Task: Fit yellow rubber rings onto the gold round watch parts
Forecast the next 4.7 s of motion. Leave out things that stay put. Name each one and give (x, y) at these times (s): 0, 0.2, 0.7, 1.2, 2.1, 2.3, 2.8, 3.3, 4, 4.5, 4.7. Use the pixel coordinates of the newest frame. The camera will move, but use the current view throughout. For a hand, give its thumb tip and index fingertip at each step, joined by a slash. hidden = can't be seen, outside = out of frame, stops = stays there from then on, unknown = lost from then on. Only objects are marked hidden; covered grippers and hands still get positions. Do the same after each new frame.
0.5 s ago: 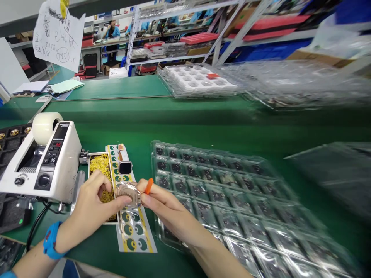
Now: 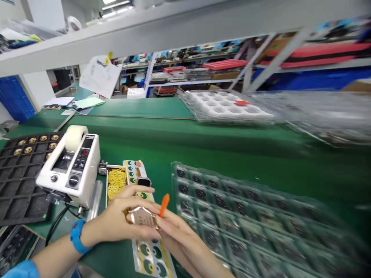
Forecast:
orange plastic pry stick: (163, 207) (158, 204) (172, 145) (162, 185) (180, 217) (178, 223) (186, 228) (184, 212) (179, 203) (187, 199) (192, 197)
gold round watch case: (143, 219) (140, 220) (182, 197) (240, 165) stops
gold round watch case: (49, 156) (49, 156) (49, 156) (70, 165) (130, 190) (130, 191) (130, 194) (135, 207) (138, 212) stops
left hand: (167, 245)/(163, 217) (162, 255)/(155, 203) (25, 172)/(30, 171) unknown
right hand: (155, 213)/(136, 209) (151, 216)/(133, 211) (161, 144)/(163, 151) (158, 184)/(157, 191) (157, 205)/(149, 209) (157, 213)/(146, 212) (161, 215)/(150, 211) (163, 206)/(153, 208) (166, 199)/(159, 206) (178, 192)/(170, 204) (183, 190)/(172, 196)

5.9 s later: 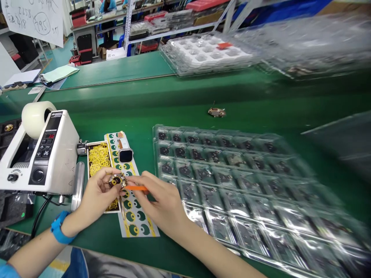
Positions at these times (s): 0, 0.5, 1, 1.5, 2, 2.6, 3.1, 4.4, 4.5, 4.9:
orange plastic pry stick: (138, 188) (132, 181) (135, 184) (134, 184) (142, 186) (122, 198) (121, 210) (343, 231) (297, 218) (143, 173)
gold round watch case: (118, 182) (120, 187) (120, 183) (121, 187) (110, 171) (100, 165) (100, 167) (103, 175) (104, 176) (110, 176)
left hand: (123, 188)/(121, 175) (121, 195)/(129, 174) (120, 191)/(127, 171) (124, 194)/(132, 172) (112, 180)/(114, 161) (106, 171)/(102, 156) (105, 171)/(102, 156) (112, 179)/(107, 163) (113, 180)/(109, 164) (116, 181)/(113, 162)
right hand: (136, 181)/(128, 184) (132, 180)/(126, 183) (133, 180)/(127, 184) (134, 185)/(129, 189) (126, 191)/(131, 198) (121, 199)/(122, 206) (123, 205)/(117, 211) (342, 220)/(317, 215) unknown

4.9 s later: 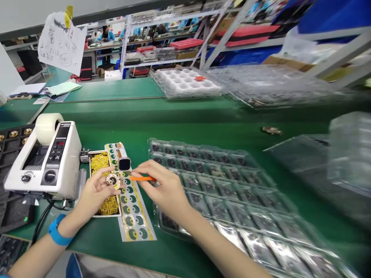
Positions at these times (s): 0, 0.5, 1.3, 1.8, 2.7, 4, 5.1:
orange plastic pry stick: (143, 178) (142, 186) (145, 177) (144, 178) (134, 181) (134, 203) (138, 193)
gold round watch case: (114, 181) (118, 182) (123, 182) (123, 184) (122, 189) (119, 192) (115, 192)
round watch back cover: hidden (122, 186) (124, 183) (124, 184) (122, 188) (119, 191) (115, 190)
left hand: (120, 185)/(116, 169) (125, 187)/(120, 190) (123, 191)/(127, 172) (124, 193)/(129, 175) (124, 185)/(123, 181) (125, 192)/(123, 185) (125, 191)/(116, 189)
right hand: (138, 173)/(132, 177) (126, 185)/(126, 191) (129, 180)/(130, 187) (129, 181)/(129, 188) (126, 182)/(127, 189) (129, 187)/(123, 190) (127, 188)/(122, 192)

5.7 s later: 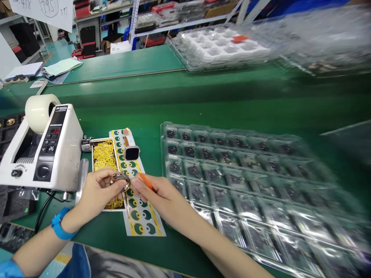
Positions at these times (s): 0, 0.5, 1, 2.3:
orange plastic pry stick: (146, 181) (154, 179) (153, 183) (143, 174)
gold round watch case: (120, 182) (124, 179) (129, 172) (130, 182)
round watch back cover: (120, 180) (124, 178) (128, 171) (130, 182)
left hand: (128, 181)/(123, 187) (119, 194)/(121, 177) (25, 199)/(33, 210) (126, 182)/(116, 195)
right hand: (132, 176)/(144, 199) (128, 185)/(133, 192) (131, 184)/(135, 185) (136, 181)/(142, 193)

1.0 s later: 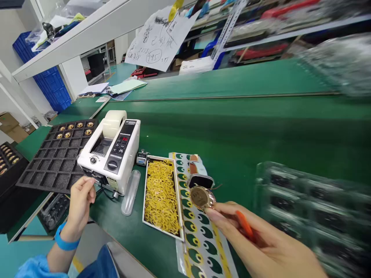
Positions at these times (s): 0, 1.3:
orange plastic pry stick: (243, 225) (230, 205)
gold round watch case: (202, 198) (206, 207)
round watch back cover: (200, 197) (206, 207)
left hand: (92, 178)/(94, 189) (199, 204)/(181, 212)
right hand: (206, 210)/(206, 217) (219, 207)/(221, 227)

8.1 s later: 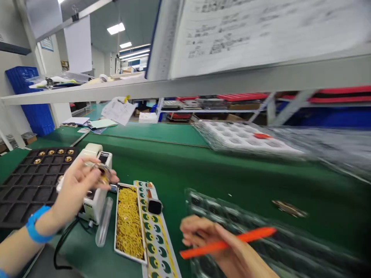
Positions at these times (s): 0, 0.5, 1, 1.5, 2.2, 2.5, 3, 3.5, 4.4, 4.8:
orange plastic pry stick: (226, 243) (200, 240) (168, 254) (193, 256) (213, 255) (212, 259) (200, 260) (190, 266) (189, 268) (210, 274)
gold round watch case: (103, 174) (150, 212) (150, 214) (158, 223) (154, 222) (150, 222) (143, 224) (156, 228) (159, 240) (151, 225)
left hand: (102, 165)/(98, 162) (149, 213)/(151, 202) (150, 214)/(152, 205) (162, 226)/(163, 213) (163, 229)/(162, 214) (160, 225)/(159, 216) (155, 227)/(155, 222) (161, 243)/(166, 221) (162, 252)/(172, 230) (151, 233)/(161, 214)
right hand: (211, 221)/(187, 232) (177, 227)/(170, 231) (178, 261)/(156, 251) (182, 245)/(168, 226) (198, 247)/(180, 233) (197, 248)/(178, 233) (192, 254)/(172, 234) (170, 230)/(165, 230) (171, 237)/(171, 245) (174, 245)/(177, 257)

